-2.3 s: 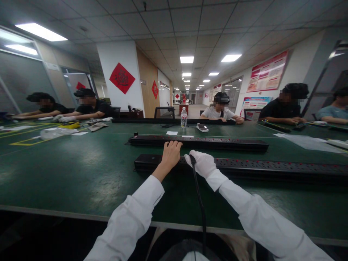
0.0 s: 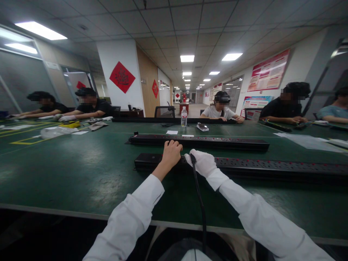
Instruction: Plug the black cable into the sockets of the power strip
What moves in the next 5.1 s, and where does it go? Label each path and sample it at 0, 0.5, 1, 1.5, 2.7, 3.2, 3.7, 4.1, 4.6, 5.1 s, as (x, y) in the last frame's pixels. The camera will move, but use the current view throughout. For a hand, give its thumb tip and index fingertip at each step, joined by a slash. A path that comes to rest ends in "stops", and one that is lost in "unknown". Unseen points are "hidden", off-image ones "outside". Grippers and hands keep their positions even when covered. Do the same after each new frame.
left hand: (179, 149)/(182, 150) (178, 149)/(182, 150) (178, 148)/(182, 148) (179, 147)/(182, 146) (180, 149)/(181, 149) (179, 148)/(181, 145) stops

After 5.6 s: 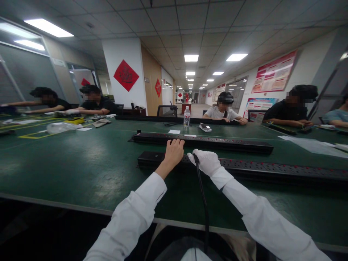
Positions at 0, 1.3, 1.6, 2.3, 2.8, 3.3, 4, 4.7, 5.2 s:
black power cable with plug: (203, 196) (203, 190) (199, 191) (192, 194) stops
right hand: (191, 154)/(197, 156) (184, 151)/(189, 151) (181, 152)/(187, 153) (183, 154)/(187, 155) stops

